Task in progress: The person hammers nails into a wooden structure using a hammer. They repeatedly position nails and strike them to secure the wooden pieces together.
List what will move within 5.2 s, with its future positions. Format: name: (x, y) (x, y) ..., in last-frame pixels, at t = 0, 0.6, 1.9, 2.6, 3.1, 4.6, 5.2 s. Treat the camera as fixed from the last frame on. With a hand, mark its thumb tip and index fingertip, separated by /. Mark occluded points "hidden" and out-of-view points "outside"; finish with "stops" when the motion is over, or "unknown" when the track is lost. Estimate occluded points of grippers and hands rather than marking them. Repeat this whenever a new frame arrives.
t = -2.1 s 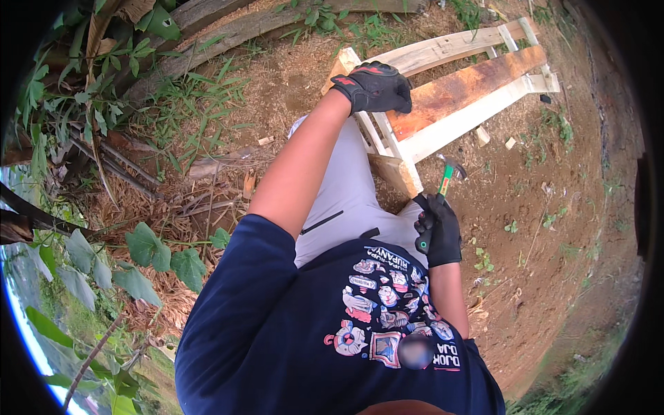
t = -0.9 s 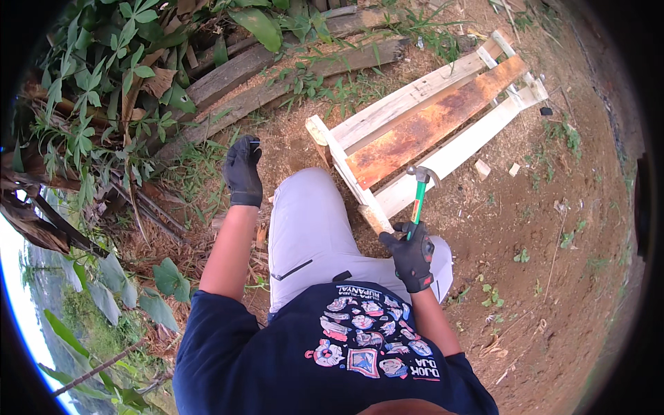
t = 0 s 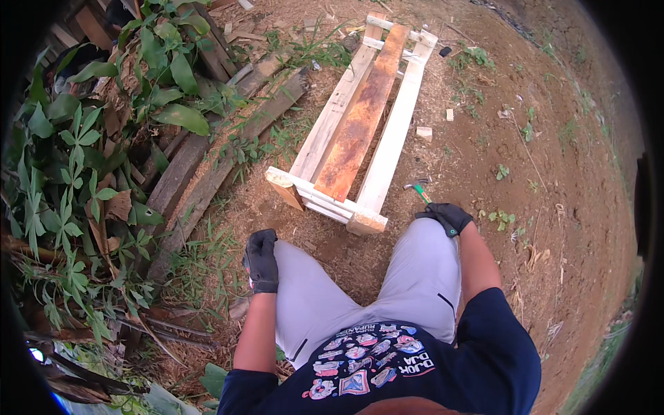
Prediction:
green-handled claw hammer: (422, 194) hidden (391, 226) (336, 37) (555, 191) hidden outside
left hand: (271, 236)/(271, 234) (279, 226)/(279, 225) (414, 240)/(421, 219) (382, 30)/(392, 39) (442, 30)/(444, 44) outside outside
right hand: (431, 205)/(427, 213) (447, 245)/(443, 241) (425, 271)/(419, 264) (398, 85)/(414, 106) (544, 200)/(548, 216) (546, 88)/(549, 89) outside

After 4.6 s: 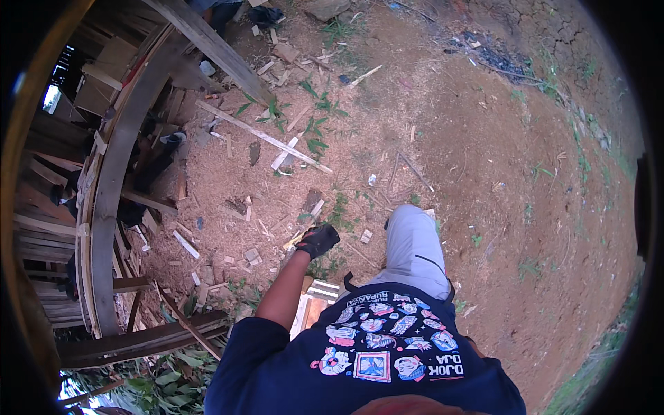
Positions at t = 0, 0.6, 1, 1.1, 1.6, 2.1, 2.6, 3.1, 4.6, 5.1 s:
green-handled claw hammer: hidden (434, 123) (389, 76) (397, 94) (399, 61) (399, 37) (399, 18) (325, 52) (150, 42) (158, 32)
left hand: (337, 241)/(334, 241) (287, 142)/(285, 149) (192, 50)/(191, 52) (205, 38)/(204, 38) (276, 14)/(275, 19) (324, 76)/(319, 88) (375, 108)/(383, 113) (433, 145)/(439, 148) (416, 176)/(419, 171) (409, 177)/(409, 180)
right hand: (449, 339)/(450, 344) (435, 139)/(439, 143) (397, 90)/(403, 94) (405, 107)/(411, 112) (429, 116)/(434, 117) (443, 72)/(450, 69) (403, 28)/(408, 28) (336, 48)/(342, 48) (156, 53)/(150, 50) (388, 55)/(387, 59)

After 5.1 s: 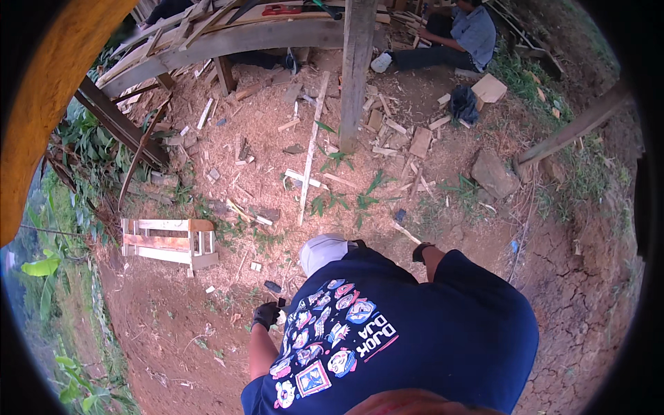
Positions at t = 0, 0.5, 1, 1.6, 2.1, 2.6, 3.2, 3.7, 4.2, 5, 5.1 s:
left hand: (278, 302)/(280, 302) (279, 300)/(279, 303) (290, 273)/(291, 274) (316, 284)/(315, 284) (320, 319)/(319, 323) (345, 294)/(342, 294) (323, 325)/(323, 330) (320, 306)/(313, 310) (299, 306)/(299, 309) (290, 320)/(289, 317) (298, 322)/(296, 322)
right hand: (417, 261)/(416, 259) (415, 300)/(417, 304) (427, 308)/(428, 312) (433, 271)/(436, 274) (461, 302)/(463, 307) (459, 286)/(459, 291) (460, 277)/(460, 281) (456, 283)/(453, 285) (435, 282)/(436, 284) (405, 225)/(412, 227) (393, 199)/(397, 196)

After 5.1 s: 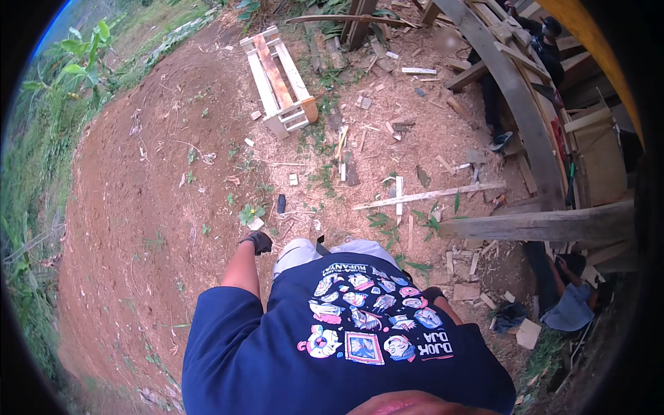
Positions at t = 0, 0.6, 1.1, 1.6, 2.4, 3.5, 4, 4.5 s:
slatted wooden frame: (277, 81) (277, 81) (277, 81) (277, 81) (277, 81) (268, 76) (267, 60) (284, 60)
left hand: (263, 251)/(261, 249) (250, 225)/(250, 233) (232, 158)/(232, 167) (219, 96)/(217, 102) (252, 47)/(246, 50) (255, 29)/(252, 37) (268, 24)/(263, 31) (295, 13)/(290, 24)
right hand: (415, 290)/(418, 292) (384, 186)/(387, 188) (364, 181)/(368, 184) (318, 84)/(319, 88) (290, 123)/(289, 127) (246, 105)/(248, 111) (246, 29)/(257, 30) (239, 35)/(262, 41)

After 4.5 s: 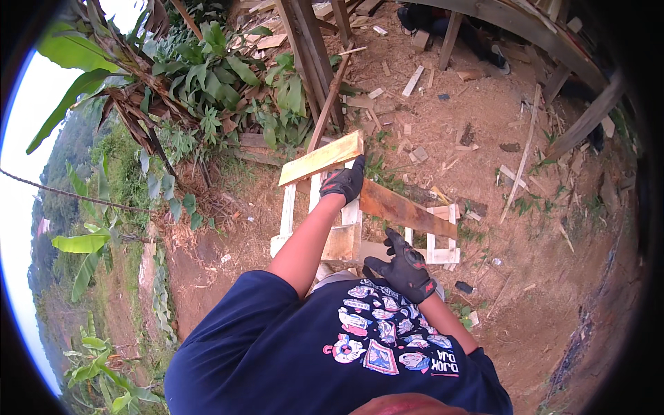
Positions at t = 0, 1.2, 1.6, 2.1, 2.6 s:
slatted wooden frame: (363, 213) (390, 207) (427, 194) (466, 221) (467, 232)
left hand: (360, 158)/(350, 176) (478, 196)/(447, 188) (386, 254)/(410, 219) (452, 268)/(470, 251) (444, 312)/(462, 297)
right hand: (368, 263)/(392, 232) (454, 256)/(470, 231) (502, 235)/(509, 221) (469, 226)/(489, 210) (445, 216)/(451, 217)

